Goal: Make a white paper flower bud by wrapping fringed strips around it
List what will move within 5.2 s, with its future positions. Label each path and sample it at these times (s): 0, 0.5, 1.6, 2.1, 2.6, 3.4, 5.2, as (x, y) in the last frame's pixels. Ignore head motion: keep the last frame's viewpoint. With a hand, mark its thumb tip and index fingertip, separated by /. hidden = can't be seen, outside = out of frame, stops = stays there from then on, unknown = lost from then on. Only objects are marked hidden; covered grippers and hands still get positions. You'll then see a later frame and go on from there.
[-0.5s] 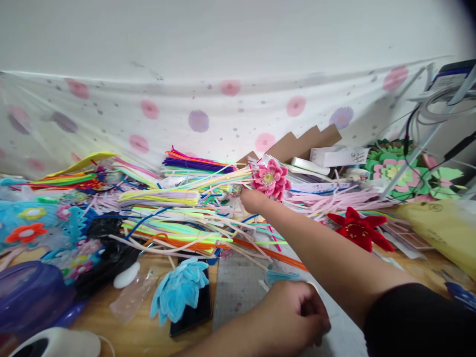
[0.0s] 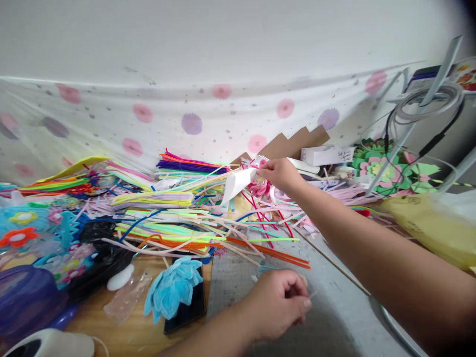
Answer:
white tissue: (238, 184) (286, 216) (288, 250) (283, 251) (289, 264) (305, 276) (305, 276)
thin white paper strip: (311, 296) (287, 266) (273, 261) (281, 263) (285, 262) (292, 260) (303, 279)
left hand: (310, 308)/(307, 306) (290, 257)/(285, 262) (281, 249)/(273, 253) (292, 256)/(281, 255) (305, 271)/(294, 269) (296, 259)/(287, 257) (305, 267)/(302, 274)
right hand: (257, 172)/(260, 178) (330, 224)/(321, 225) (387, 251)/(385, 252) (438, 209)/(428, 201) (334, 297)/(311, 254) outside outside

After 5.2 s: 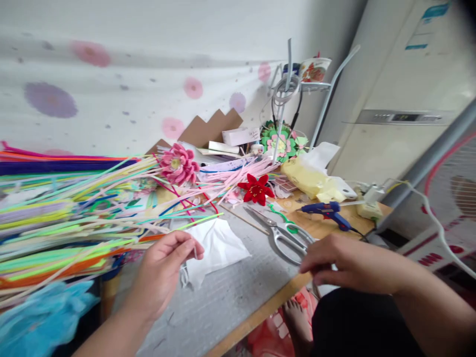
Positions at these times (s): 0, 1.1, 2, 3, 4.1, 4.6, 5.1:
white tissue: (216, 248) (216, 248) (216, 248) (216, 248) hidden (208, 218) (122, 162)
thin white paper strip: (195, 250) hidden hidden hidden hidden (169, 250) hidden
left hand: (196, 238)/(195, 246) (204, 257)/(200, 261) (213, 272)/(207, 275) (203, 253)/(201, 262) (172, 228)/(171, 234) (161, 226)/(162, 231) (161, 229)/(163, 235)
right hand: (315, 276)/(306, 276) (222, 310)/(208, 310) (217, 271)/(201, 271) (225, 244)/(226, 252) unknown

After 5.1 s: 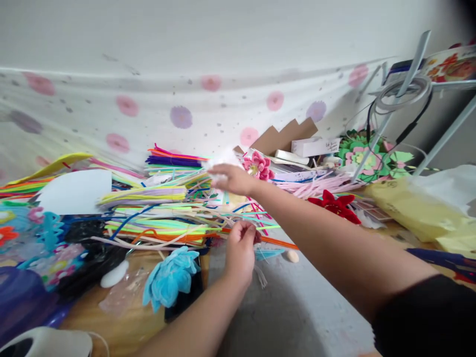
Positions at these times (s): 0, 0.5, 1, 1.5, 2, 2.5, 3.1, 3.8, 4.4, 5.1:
white tissue: (222, 162) (221, 194) stops
thin white paper strip: hidden hidden hidden (277, 277) (282, 278) (280, 277) (299, 276) (284, 279) (289, 254) (292, 259)
left hand: (255, 225)/(255, 231) (258, 227)/(256, 231) (259, 228)/(257, 231) (281, 241)/(279, 247) (291, 250)/(289, 258) (292, 245)/(297, 247) (312, 277)/(306, 279) (291, 252)/(289, 261) (295, 253)/(292, 263) (302, 262)/(296, 269)
right hand: (215, 177)/(209, 166) (273, 266)/(278, 266) (273, 256)/(274, 261) (309, 253)/(303, 249) (304, 259)/(303, 255) (312, 266)/(312, 275) (313, 276)/(312, 283) (309, 256)/(302, 253) (298, 253)/(292, 249) (300, 256)/(303, 264)

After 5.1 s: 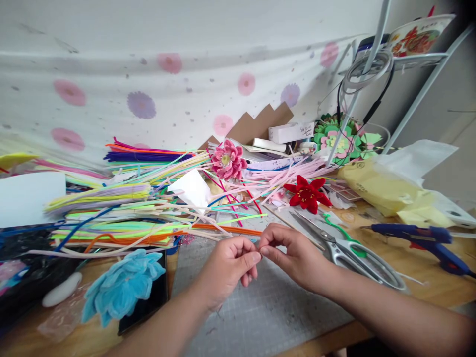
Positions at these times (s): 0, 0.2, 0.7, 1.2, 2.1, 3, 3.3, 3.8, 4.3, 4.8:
white paper sheet: hidden hidden hidden hidden hidden hidden hidden (280, 159) (225, 227) (251, 248)
thin white paper strip: (258, 250) (260, 251) (259, 250) (259, 252) hidden (256, 282) stops
left hand: (262, 253)/(257, 261) (263, 254)/(258, 260) (263, 256)/(257, 262) (262, 255)/(256, 262) (259, 273)/(262, 279) (251, 253)/(257, 259) (250, 253)/(256, 259) (246, 244)/(252, 246) (243, 247)/(263, 234) (263, 254)/(267, 242)
right hand: (261, 248)/(264, 255) (261, 248)/(265, 257) (261, 248)/(267, 257) (261, 249)/(266, 257) (287, 210)/(285, 212) (273, 204)/(275, 198) (272, 202)/(272, 195) (305, 135)/(302, 137) (278, 292)/(270, 286) (280, 257)/(283, 259)

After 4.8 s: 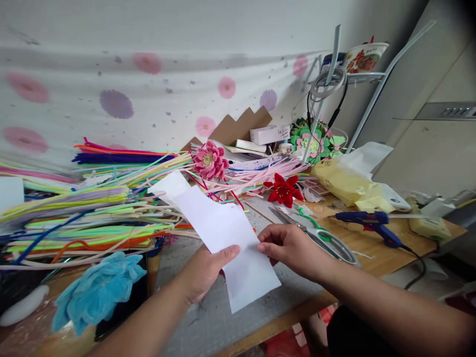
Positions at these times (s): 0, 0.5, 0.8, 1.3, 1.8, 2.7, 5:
white paper sheet: (229, 241) (245, 232) (219, 211) (211, 217) (230, 239) (233, 246) (246, 253)
large silver scissors: (321, 240) (321, 240) (311, 243) (351, 251) (353, 265) (357, 307) hidden
left hand: (240, 245)/(245, 234) (245, 248)/(249, 246) (231, 229)/(229, 224) (248, 230)/(236, 219) (264, 227)/(270, 227) (272, 234)/(279, 228) (287, 250)/(296, 253)
right hand: (254, 246)/(258, 248) (269, 236)/(270, 238) (324, 249)/(317, 235) (348, 259)/(332, 235) unknown

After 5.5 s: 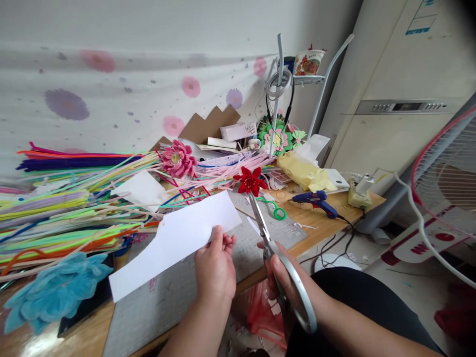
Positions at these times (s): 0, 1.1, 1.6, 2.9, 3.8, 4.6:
white paper sheet: (181, 236) (184, 234) (180, 241) (195, 232) (117, 229) (180, 237)
large silver scissors: (275, 256) (269, 263) (270, 262) (272, 255) (279, 249) (267, 262)
left hand: (222, 223)/(222, 233) (229, 223)/(225, 218) (234, 225)/(225, 217) (238, 229)/(233, 226) (171, 217)/(162, 215) (225, 222)/(215, 211)
right hand: (269, 257)/(256, 250) (263, 281)/(250, 258) (263, 277)/(250, 254) (262, 259)/(253, 259) (282, 255)/(259, 245) (266, 300)/(252, 250)

